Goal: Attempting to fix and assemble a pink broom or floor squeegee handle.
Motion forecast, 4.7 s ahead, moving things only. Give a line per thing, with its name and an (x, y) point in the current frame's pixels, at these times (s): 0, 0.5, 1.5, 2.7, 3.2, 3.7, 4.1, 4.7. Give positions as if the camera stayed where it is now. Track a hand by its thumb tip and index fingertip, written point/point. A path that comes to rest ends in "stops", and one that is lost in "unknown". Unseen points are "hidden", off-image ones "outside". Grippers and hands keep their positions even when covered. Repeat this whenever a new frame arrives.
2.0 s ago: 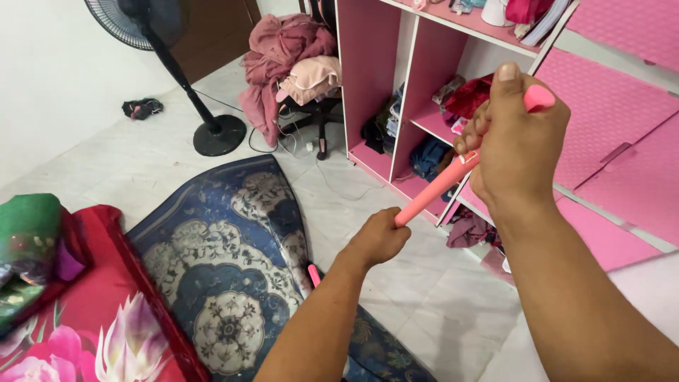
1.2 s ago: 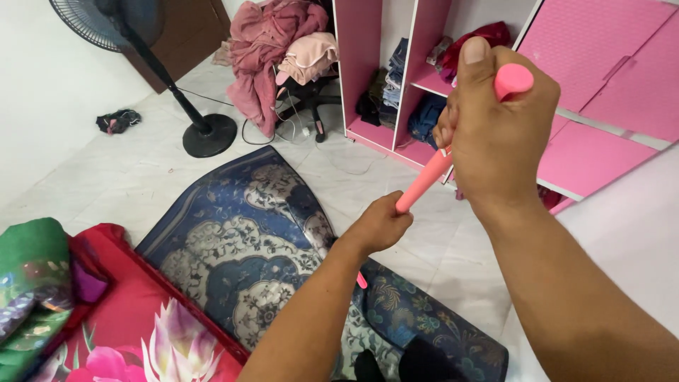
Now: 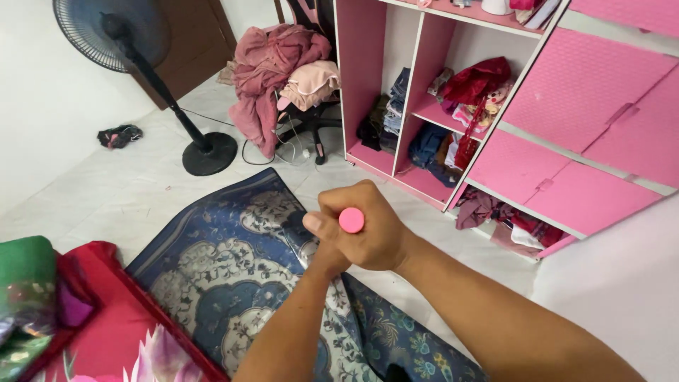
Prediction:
pink broom with black bristles: (345, 228) (289, 222) (298, 202) (138, 133) (1, 139) outside outside (58, 231)
blue patterned floor mat: (260, 286) (186, 339) (216, 316) (54, 255) outside outside outside (46, 310)
left hand: (370, 224)/(369, 212) (309, 220)/(305, 216) (341, 196)/(344, 187) (204, 149)/(203, 126) (88, 141)/(90, 119) (79, 201)/(85, 187) (81, 183)/(73, 162) (154, 222)/(157, 213)
right hand: (311, 217)/(350, 230) (220, 175)/(269, 207) (233, 201)/(290, 210) outside/(66, 121) outside outside outside outside

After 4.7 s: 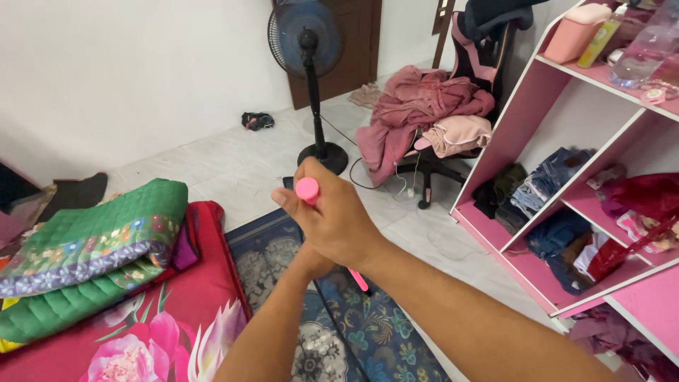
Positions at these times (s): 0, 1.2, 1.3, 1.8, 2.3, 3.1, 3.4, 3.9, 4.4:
pink broom with black bristles: (316, 228) (532, 213) (612, 220) outside outside outside outside (597, 265) (648, 261)
blue patterned floor mat: (334, 313) (386, 336) stops
left hand: (350, 236)/(352, 229) (508, 232)/(503, 226) (572, 241)/(570, 231) outside outside (642, 324)/(620, 315) outside (569, 298)/(580, 295) (600, 284)/(585, 284)
right hand: (279, 187)/(309, 193) (662, 111)/(644, 140) outside outside outside outside outside (668, 181)/(666, 223) outside

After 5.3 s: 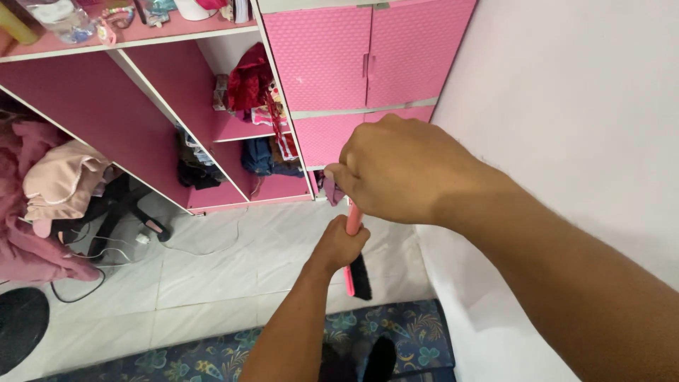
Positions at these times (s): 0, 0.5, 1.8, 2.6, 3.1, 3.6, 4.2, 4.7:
pink broom with black bristles: (353, 225) (342, 210) (342, 136) (359, 143) (376, 101) (345, 78) (294, 94) (316, 105)
left hand: (365, 233)/(358, 240) (349, 221)/(344, 226) (361, 157)/(356, 164) (359, 166)/(354, 172) (392, 127)/(390, 137) (361, 108)/(356, 119) (311, 119)/(309, 128) (344, 129)/(348, 131)
right hand: (339, 175)/(365, 206) (385, 121)/(400, 144) outside/(356, 31) (408, 50)/(414, 71) (348, 16)/(373, 35) outside (267, 6)/(292, 17) (259, 40)/(286, 44)

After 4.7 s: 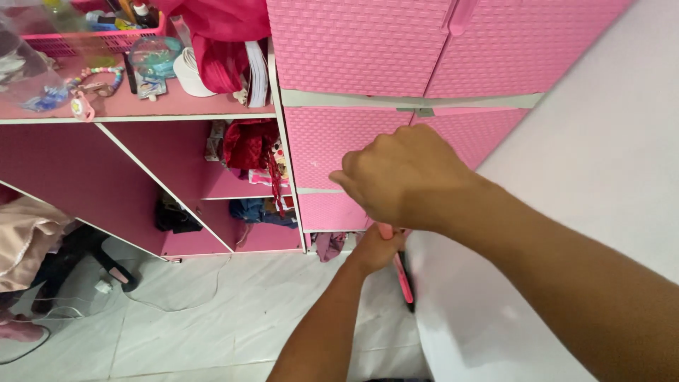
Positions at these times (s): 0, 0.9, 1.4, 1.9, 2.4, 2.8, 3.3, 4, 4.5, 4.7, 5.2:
pink broom with black bristles: (386, 231) (354, 208) (266, 258) (187, 318) (155, 323) (90, 338) (122, 355) outside outside outside (244, 338)
left hand: (405, 238)/(409, 240) (375, 218)/(372, 226) (293, 250)/(299, 258) (227, 292)/(238, 296) (211, 291)/(221, 296) (158, 304)/(162, 308) (183, 332)/(186, 335) (226, 339)/(239, 333) outside/(125, 375) (123, 355)/(130, 345) (285, 303)/(296, 305)
right hand: (338, 177)/(375, 180) (294, 130)/(330, 136) (150, 240)/(199, 230) outside/(65, 336) outside outside outside/(3, 344) outside outside outside/(33, 356) (68, 363)/(122, 330)

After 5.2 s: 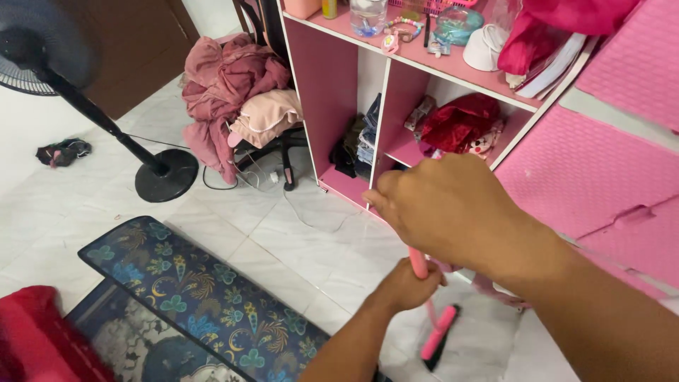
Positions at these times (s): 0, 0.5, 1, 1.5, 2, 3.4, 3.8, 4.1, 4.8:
pink broom with black bristles: (420, 270) (384, 243) (660, 311) (528, 307) (459, 287) (462, 191) (402, 152) (421, 106) (356, 120)
left hand: (435, 271)/(439, 279) (385, 240)/(376, 249) (669, 321)/(643, 326) (521, 319)/(511, 314) (448, 288)/(436, 288) (470, 208)/(450, 213) (407, 168)/(401, 170) (427, 127)/(416, 137) (362, 120)/(356, 115)
right hand: (376, 200)/(400, 202) (459, 207)/(469, 221) outside (587, 308)/(621, 300) (560, 318)/(565, 305) (521, 139)/(542, 128) (425, 126)/(441, 111) (456, 50)/(461, 43) (364, 71)/(361, 69)

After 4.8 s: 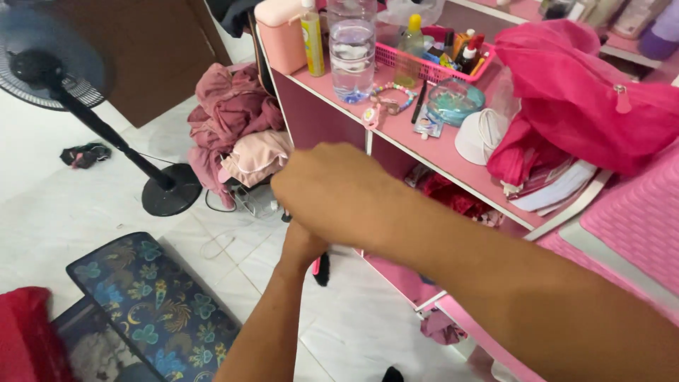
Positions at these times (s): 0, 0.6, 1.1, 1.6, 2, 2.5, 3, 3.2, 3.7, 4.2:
pink broom with black bristles: (313, 239) (286, 228) (200, 161) (155, 170) (166, 152) (159, 204) (159, 199) (157, 215) (124, 196) (61, 218)
left hand: (336, 219)/(331, 209) (317, 220)/(321, 233) (251, 167)/(253, 178) (217, 160)/(222, 155) (231, 162)/(235, 173) (210, 211)/(210, 207) (210, 212)/(214, 201) (209, 234)/(210, 221) (176, 204)/(168, 195) (115, 219)/(113, 219)
right hand: (308, 206)/(308, 199) (151, 160)/(197, 176) (36, 99)/(103, 114) (40, 142)/(92, 143) outside/(36, 55) (50, 171)/(88, 181) outside/(22, 77) (34, 142)/(63, 160) outside outside

